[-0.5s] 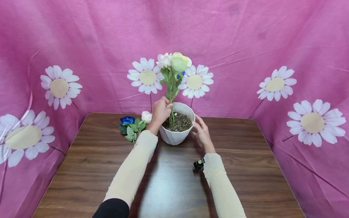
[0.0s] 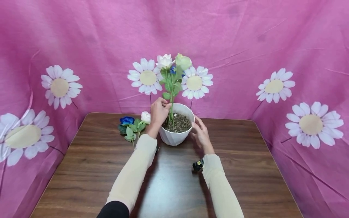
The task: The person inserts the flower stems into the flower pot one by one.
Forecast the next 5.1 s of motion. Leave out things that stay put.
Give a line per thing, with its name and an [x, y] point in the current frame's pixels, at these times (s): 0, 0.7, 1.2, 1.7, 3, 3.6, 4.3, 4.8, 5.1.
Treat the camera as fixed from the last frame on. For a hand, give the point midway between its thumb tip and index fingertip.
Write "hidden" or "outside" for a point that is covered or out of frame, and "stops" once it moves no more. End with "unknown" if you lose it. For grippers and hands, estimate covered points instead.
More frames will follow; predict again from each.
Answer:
blue rose: [127, 122] [127, 122] [127, 122] [127, 122] [119, 109] [86, 100] [96, 99] [101, 96] [101, 91]
left hand: [172, 103] [143, 110] [138, 126] [136, 140] [134, 136] [116, 123] [126, 118] [132, 114] [132, 109]

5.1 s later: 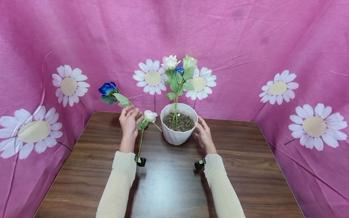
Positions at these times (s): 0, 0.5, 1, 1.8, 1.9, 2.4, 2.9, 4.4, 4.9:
blue rose: [108, 90] [111, 82] [117, 79] [125, 75] [126, 74] [138, 73] [147, 71] [171, 75] [174, 75]
left hand: [138, 108] [141, 101] [146, 99] [153, 98] [155, 99] [161, 100] [166, 100] [175, 104] [176, 105]

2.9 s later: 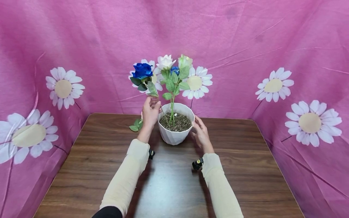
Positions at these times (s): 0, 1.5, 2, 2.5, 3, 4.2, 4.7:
blue rose: [142, 71] [166, 74] [170, 75] [174, 77] stops
left hand: [162, 100] [171, 104] [172, 105] [173, 106] [173, 107] [175, 107] [164, 108]

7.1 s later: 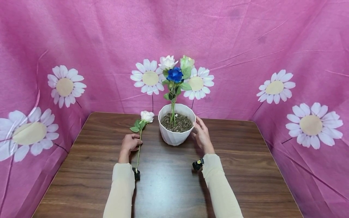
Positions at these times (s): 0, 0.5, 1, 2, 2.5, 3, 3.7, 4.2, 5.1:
pale pink rose: [147, 117] [147, 116] [137, 112] [122, 109] [119, 107] [113, 104] [105, 98] [101, 94] [116, 78]
left hand: [143, 140] [144, 139] [143, 134] [138, 127] [136, 123] [135, 118] [134, 110] [135, 106] [151, 101]

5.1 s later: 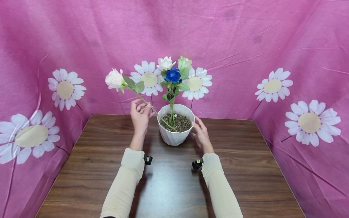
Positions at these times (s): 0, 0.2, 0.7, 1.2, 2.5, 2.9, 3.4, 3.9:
pale pink rose: [115, 80] [119, 77] [128, 74] [142, 68] [177, 69] [179, 71] [175, 73] [180, 74]
left hand: [149, 102] [152, 101] [158, 99] [166, 98] [184, 103] [185, 105] stops

